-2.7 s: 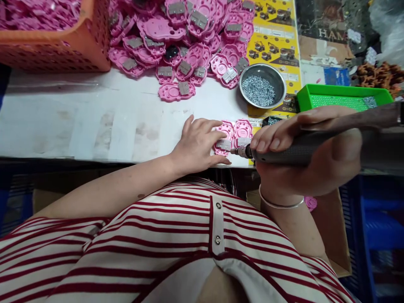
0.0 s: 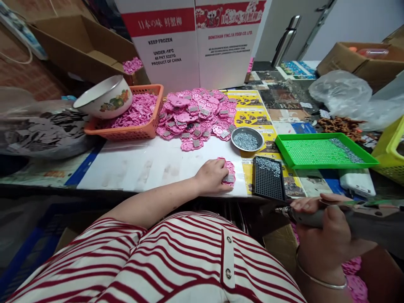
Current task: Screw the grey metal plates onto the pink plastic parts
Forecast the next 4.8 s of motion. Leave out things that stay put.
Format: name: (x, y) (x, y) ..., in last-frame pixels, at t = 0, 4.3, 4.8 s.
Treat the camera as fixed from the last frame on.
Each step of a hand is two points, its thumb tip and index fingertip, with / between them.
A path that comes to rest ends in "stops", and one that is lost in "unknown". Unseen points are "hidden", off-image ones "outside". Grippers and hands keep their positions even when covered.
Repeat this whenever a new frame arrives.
grey electric screwdriver: (347, 221) hidden (385, 207)
black screw tray: (268, 178) (244, 175) (244, 176)
left hand: (231, 186)/(225, 176) (239, 176)/(235, 179) (243, 177)/(240, 173)

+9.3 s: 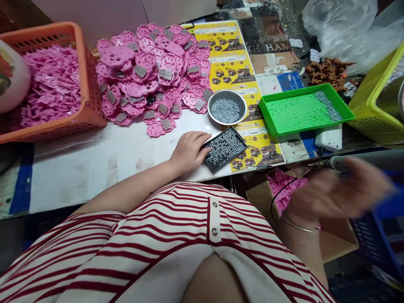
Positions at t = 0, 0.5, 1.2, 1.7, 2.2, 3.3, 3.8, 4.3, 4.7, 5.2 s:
black screw tray: (223, 149) (215, 151) (217, 147) (216, 146) stops
left hand: (210, 148)/(212, 138) (201, 142)/(204, 144) (198, 141)/(198, 151) (198, 134)/(201, 142) stops
right hand: (287, 163)/(299, 144) (213, 142)/(216, 132) (228, 104)/(229, 100) (218, 120)/(220, 117) (211, 151)/(216, 137) (191, 169)/(199, 140) (200, 178)/(205, 150) (199, 160)/(202, 139) (206, 166)/(207, 145) (197, 163)/(203, 140)

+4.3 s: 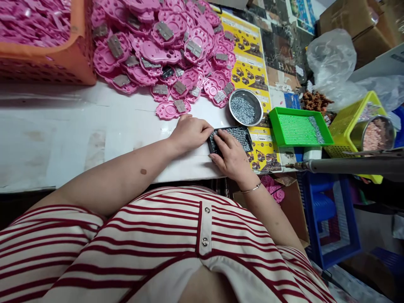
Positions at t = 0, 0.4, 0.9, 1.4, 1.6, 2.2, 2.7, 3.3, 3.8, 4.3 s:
left hand: (211, 128)/(211, 136) (210, 128)/(210, 134) (211, 129)/(211, 137) (211, 131)/(211, 139) (210, 133)/(212, 139) (212, 136)/(213, 139) (212, 131)/(213, 139) (216, 132)/(212, 140) (212, 131)/(212, 137) (212, 129)/(212, 135)
right hand: (210, 157)/(214, 135) (215, 165)/(218, 142) (208, 159)/(215, 136) (223, 169)/(222, 148) (221, 154)/(229, 134) (221, 145)/(226, 133) (211, 145)/(210, 136) (213, 166)/(217, 141) (223, 163)/(226, 143) (218, 169)/(219, 144)

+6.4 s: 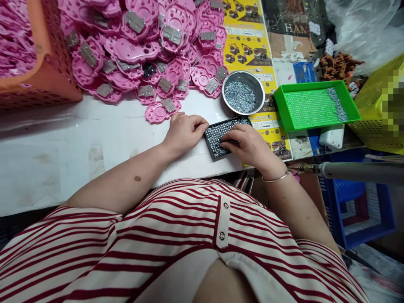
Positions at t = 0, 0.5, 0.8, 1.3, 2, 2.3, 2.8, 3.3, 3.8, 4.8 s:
left hand: (207, 123)/(209, 128) (207, 124)/(210, 129) (207, 124)/(210, 128) (208, 124)/(210, 128) (208, 124)/(210, 129) (209, 125)/(211, 129) (209, 125)/(211, 130) (209, 128)/(211, 131) (209, 129)/(210, 137) (209, 128)/(210, 135)
right hand: (222, 143)/(222, 142) (217, 148)/(216, 145) (218, 137)/(217, 133) (223, 151)/(220, 138) (226, 141)/(234, 122) (224, 142)/(233, 125) (222, 138)/(234, 121) (220, 143)/(232, 123) (196, 163)/(210, 132) (209, 173)/(212, 139)

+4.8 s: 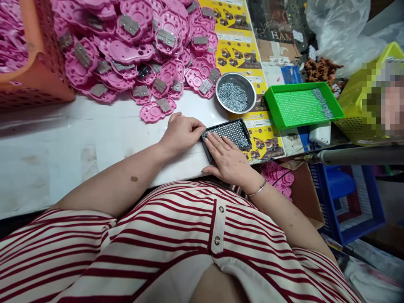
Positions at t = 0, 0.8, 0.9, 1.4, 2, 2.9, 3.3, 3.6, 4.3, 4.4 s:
right hand: (206, 171)/(208, 138) (201, 158)/(203, 134) (202, 156)/(203, 133) (200, 156)/(202, 131) (201, 160)/(202, 132) (225, 165)/(219, 143) (211, 161)/(218, 129) (211, 164)/(217, 133) (228, 158)/(222, 148) (228, 153)/(224, 146)

